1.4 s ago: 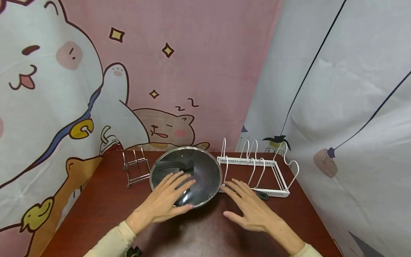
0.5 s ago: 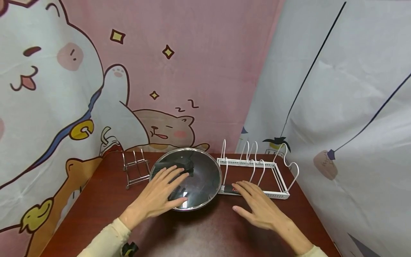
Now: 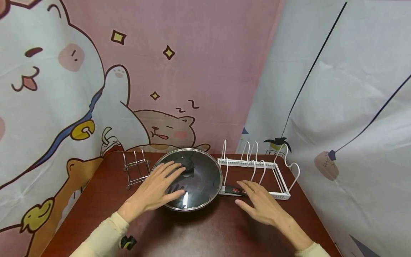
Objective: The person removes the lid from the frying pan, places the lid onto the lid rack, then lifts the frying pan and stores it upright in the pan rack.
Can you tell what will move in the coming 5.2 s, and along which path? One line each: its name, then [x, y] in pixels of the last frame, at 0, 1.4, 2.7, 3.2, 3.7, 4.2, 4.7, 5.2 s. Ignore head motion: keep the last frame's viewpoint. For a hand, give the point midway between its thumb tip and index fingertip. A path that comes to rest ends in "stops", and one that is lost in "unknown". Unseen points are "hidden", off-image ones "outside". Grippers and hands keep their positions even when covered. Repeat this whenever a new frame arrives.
left hand: [189, 181] [185, 166] [185, 161] [185, 164] [184, 168] stops

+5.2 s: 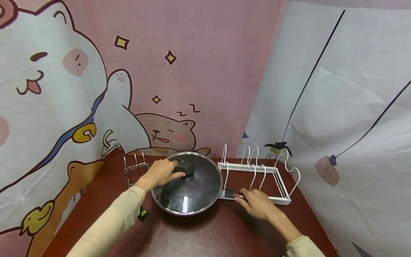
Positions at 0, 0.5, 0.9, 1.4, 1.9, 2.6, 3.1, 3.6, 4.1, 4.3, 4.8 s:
left hand: [183, 174] [183, 174] [183, 174] [183, 175] [181, 175] [179, 175] [178, 175] [177, 173] [176, 172] stops

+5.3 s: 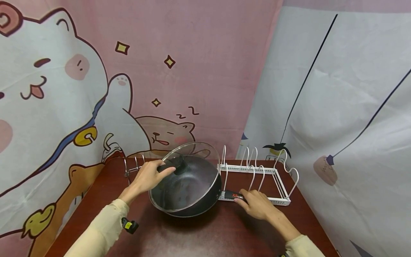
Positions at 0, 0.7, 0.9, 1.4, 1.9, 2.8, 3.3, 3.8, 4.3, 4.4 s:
glass pan lid with black handle: [184, 177] [186, 175] [186, 174] [186, 170] [185, 168] [183, 166] [181, 165] [180, 164] [177, 162] [176, 161]
left hand: [173, 171] [174, 171] [173, 170] [173, 169] [173, 168] [172, 166] [170, 168] [165, 169] stops

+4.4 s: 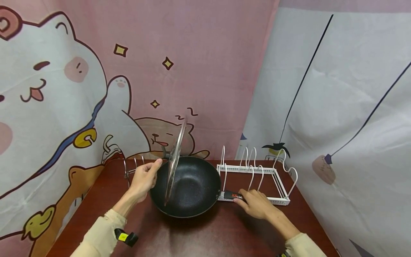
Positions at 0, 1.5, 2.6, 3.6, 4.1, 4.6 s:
glass pan lid with black handle: [175, 162] [164, 159] [152, 158] [138, 155] [131, 153] [125, 153]
left hand: [161, 169] [150, 169] [140, 170] [128, 168] [120, 167] [114, 168]

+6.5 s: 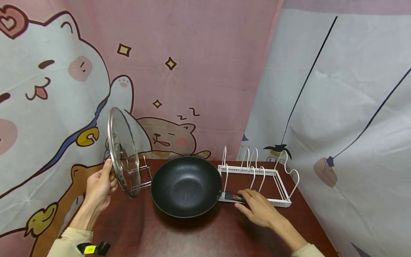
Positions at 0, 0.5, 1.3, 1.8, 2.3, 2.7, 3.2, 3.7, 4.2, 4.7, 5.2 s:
left hand: [114, 168] [114, 169] [112, 170] [111, 171] stops
right hand: [241, 199] [237, 202] [223, 204] [211, 198] [202, 194] [194, 190] [185, 185] [176, 180] [166, 173] [158, 170] [153, 165]

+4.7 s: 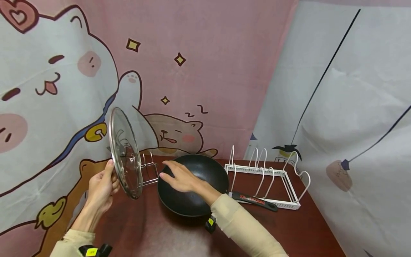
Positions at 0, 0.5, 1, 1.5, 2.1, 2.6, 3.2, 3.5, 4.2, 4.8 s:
left hand: [115, 170] [116, 169] [116, 169] [116, 169] [115, 169] [115, 169] [116, 168] [116, 168] [116, 163] [121, 162]
right hand: [165, 168] [160, 163] [158, 162] [159, 160] [156, 164] stops

